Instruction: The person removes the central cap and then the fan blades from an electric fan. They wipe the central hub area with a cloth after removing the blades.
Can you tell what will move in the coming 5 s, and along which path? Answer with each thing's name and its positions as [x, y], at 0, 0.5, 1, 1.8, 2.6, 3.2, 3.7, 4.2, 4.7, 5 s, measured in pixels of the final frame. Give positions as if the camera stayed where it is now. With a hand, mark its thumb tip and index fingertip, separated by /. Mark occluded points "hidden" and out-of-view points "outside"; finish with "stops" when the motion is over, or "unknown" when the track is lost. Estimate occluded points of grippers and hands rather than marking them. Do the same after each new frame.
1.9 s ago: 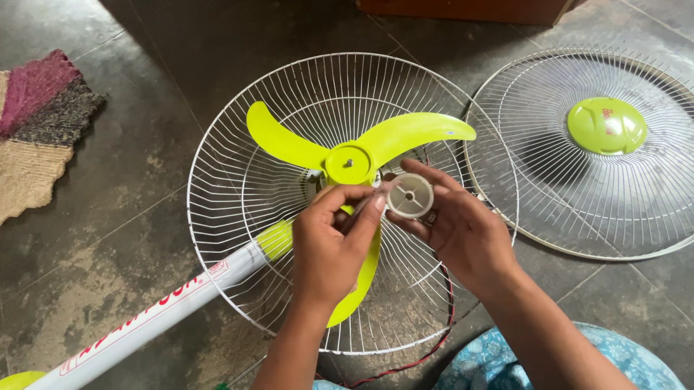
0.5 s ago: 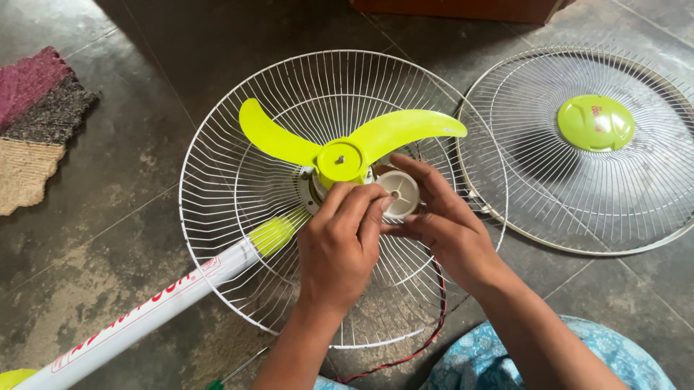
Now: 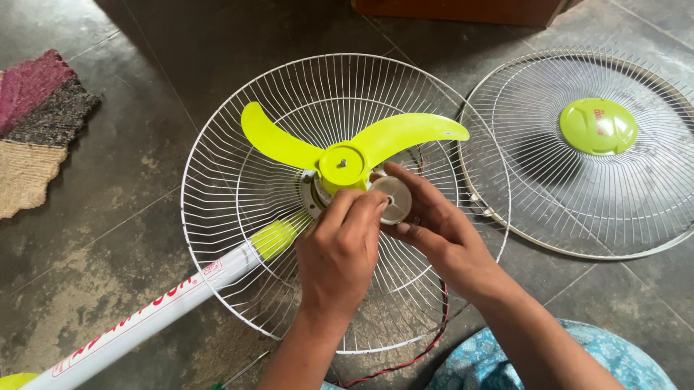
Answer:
white round fan cap: [391, 200] [389, 195] [392, 198] [418, 211] [417, 213] [397, 204] [401, 203] [427, 186] [417, 195] [412, 188]
pinkish-brown cloth: hidden hidden hidden [377, 223] [380, 213] [382, 181] [393, 181] [345, 225] [378, 221] [352, 187]
left hand: [380, 205]/[379, 193] [385, 208]/[385, 190] [380, 207]/[383, 193] [398, 216]/[380, 172] [395, 210]/[382, 170] [379, 193]/[377, 174] [380, 196]/[381, 181] [420, 211]/[429, 183] [412, 214]/[401, 182] [363, 190]/[360, 170]
right hand: [399, 226]/[391, 167] [407, 242]/[390, 164] [412, 241]/[390, 162] [415, 192]/[401, 183] [408, 203]/[403, 189] [411, 207]/[391, 176] [408, 213]/[387, 184] [476, 171]/[404, 169] [423, 199]/[413, 195] [434, 190]/[419, 186]

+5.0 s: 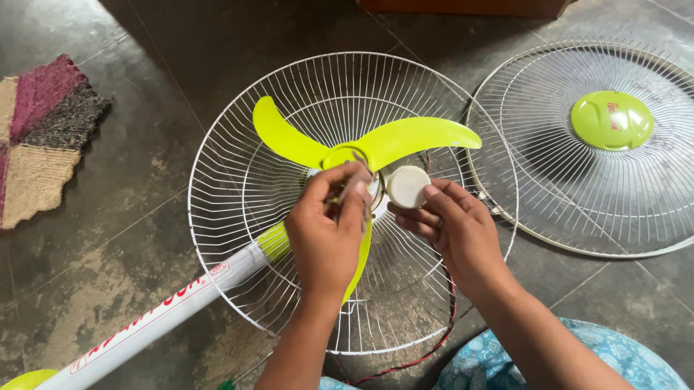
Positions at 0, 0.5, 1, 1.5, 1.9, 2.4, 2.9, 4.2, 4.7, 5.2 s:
white round fan cap: [408, 186] [430, 180] [545, 109] [553, 155] [534, 175] [479, 233] [479, 233] hidden hidden hidden
lime green three-blade fan rotor: [347, 163] [347, 163] [347, 163] [347, 163] [347, 163] [344, 171] [344, 171] [350, 184] [350, 180] [356, 183]
pinkish-brown cloth: [352, 186] [340, 220] [373, 195] [349, 214] [335, 214] [312, 203] hidden [327, 214] [344, 226] [332, 174]
left hand: [363, 189]/[360, 169] [425, 222]/[405, 168] [369, 194]/[369, 187] [344, 183]/[345, 173] [312, 171]/[309, 168] [282, 172]/[278, 161] [341, 196]/[347, 183] [308, 184]/[313, 167] [334, 187]/[331, 156] [369, 196]/[364, 144]
right hand: [436, 188]/[420, 184] [423, 194]/[409, 178] [542, 135]/[533, 118] [554, 151]/[539, 157] [517, 139]/[546, 111] [378, 235]/[380, 170] [399, 229]/[381, 167] [412, 226]/[384, 178] stops

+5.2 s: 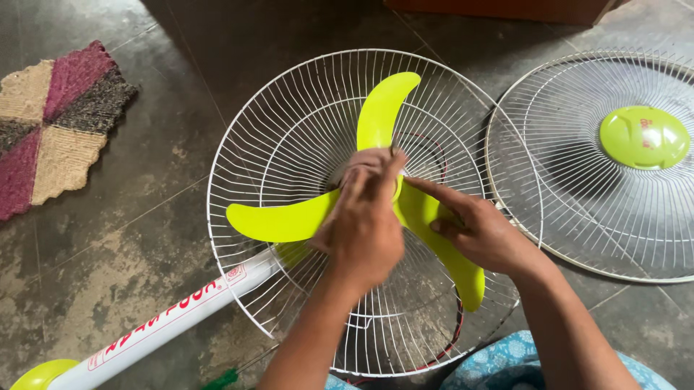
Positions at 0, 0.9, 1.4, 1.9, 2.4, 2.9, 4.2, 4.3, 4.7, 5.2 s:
pinkish-brown cloth: [358, 175] [336, 220] [386, 159] [414, 179] [392, 181] [347, 152] [363, 163] [364, 163] [368, 164] [330, 233]
left hand: [394, 200]/[394, 146] [319, 175]/[311, 172] [376, 190]/[372, 165] [399, 192]/[393, 189] [394, 194]/[395, 186] [344, 172]/[336, 165] [381, 195]/[380, 182] [381, 193]/[379, 177] [382, 200]/[379, 182] [313, 180]/[310, 172]
right hand: [435, 229]/[409, 178] [436, 230]/[418, 177] [437, 235]/[414, 185] [438, 234]/[417, 185] [436, 236]/[414, 185] [439, 234]/[415, 181] [418, 233]/[405, 179] [418, 232]/[405, 179] [418, 231]/[406, 179] [431, 225]/[416, 173]

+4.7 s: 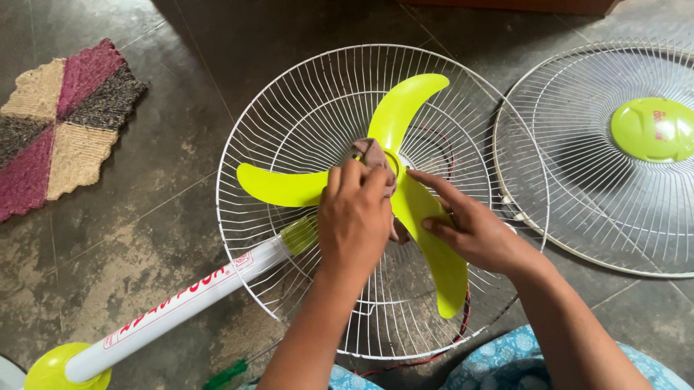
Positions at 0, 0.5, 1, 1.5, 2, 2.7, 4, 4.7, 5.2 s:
pinkish-brown cloth: [373, 159] [335, 227] [357, 163] [330, 207] [332, 197] [330, 205] [330, 213] [289, 202] [314, 184]
left hand: [386, 194]/[383, 177] [319, 175]/[316, 167] [371, 185]/[365, 180] [326, 221]/[313, 206] [328, 218]/[297, 178] [306, 213]/[295, 182] [314, 224]/[287, 193] [298, 218]/[245, 181] [329, 217]/[314, 178]
right hand: [423, 226]/[411, 174] [436, 220]/[421, 168] [413, 220]/[421, 165] [411, 221]/[420, 168] [415, 220]/[422, 164] [428, 214]/[422, 168] [420, 228]/[394, 184] [431, 224]/[401, 178] [425, 226]/[402, 182]

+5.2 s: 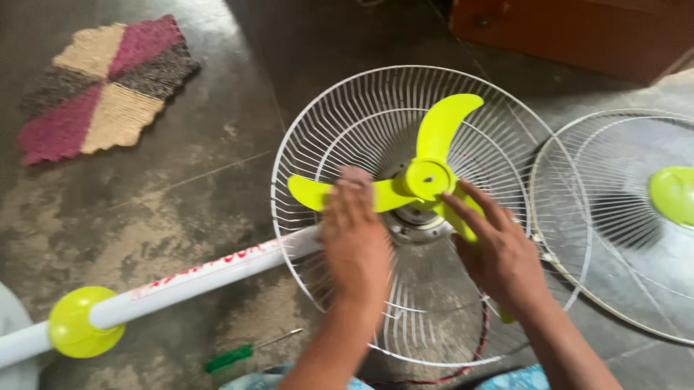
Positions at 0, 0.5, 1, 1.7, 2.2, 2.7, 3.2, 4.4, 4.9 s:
lime green three-blade fan rotor: [428, 179] [419, 190] [426, 187] [427, 186] [426, 186] [426, 186] [429, 189] [427, 187] [424, 186]
pinkish-brown cloth: [354, 184] [386, 214] [342, 188] [330, 188] [357, 204] [365, 194] [379, 197] [325, 179] [339, 182]
left hand: [362, 218]/[355, 178] [370, 211]/[376, 204] [335, 182]/[328, 173] [384, 206]/[326, 166] [420, 241]/[355, 195] [456, 233]/[388, 185] [404, 212]/[406, 201] [344, 211]/[320, 177] [372, 213]/[339, 176]
right hand: [456, 242]/[445, 196] [479, 225]/[465, 197] [442, 247]/[452, 198] [445, 247]/[448, 200] [446, 247]/[448, 202] [448, 249]/[446, 202] [450, 245]/[453, 200] [445, 256]/[446, 198] [443, 255]/[443, 199]

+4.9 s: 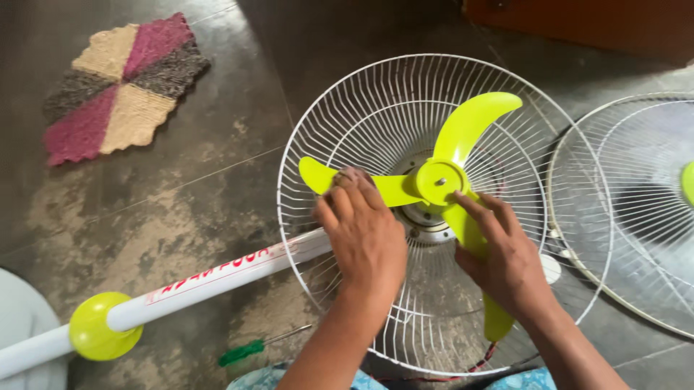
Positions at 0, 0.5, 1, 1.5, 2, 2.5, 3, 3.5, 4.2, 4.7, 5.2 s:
lime green three-blade fan rotor: [440, 182] [444, 185] [445, 189] [445, 190] [444, 183] [438, 181] [443, 190] [440, 192] [442, 192] [452, 185] [549, 151]
pinkish-brown cloth: [351, 179] [378, 195] [405, 180] [412, 194] [404, 178] [443, 209] [419, 199] [398, 190] [396, 183] [401, 175] [405, 139]
left hand: [385, 210]/[351, 172] [433, 216]/[407, 184] [440, 202]/[434, 169] [457, 225]/[453, 194] [402, 178]/[397, 166] [441, 204]/[436, 193] [400, 187]/[392, 180] [418, 223]/[405, 181] [416, 224]/[407, 182] [423, 220]/[416, 170] [423, 182]/[407, 145]
right hand: [459, 254]/[460, 196] [460, 254]/[463, 198] [462, 256]/[471, 190] [458, 254]/[470, 190] [484, 226]/[479, 197] [484, 223]/[468, 222] [480, 226]/[470, 220] [480, 226]/[471, 220] [483, 227]/[473, 216] [497, 224]/[484, 215] [574, 210]/[556, 203]

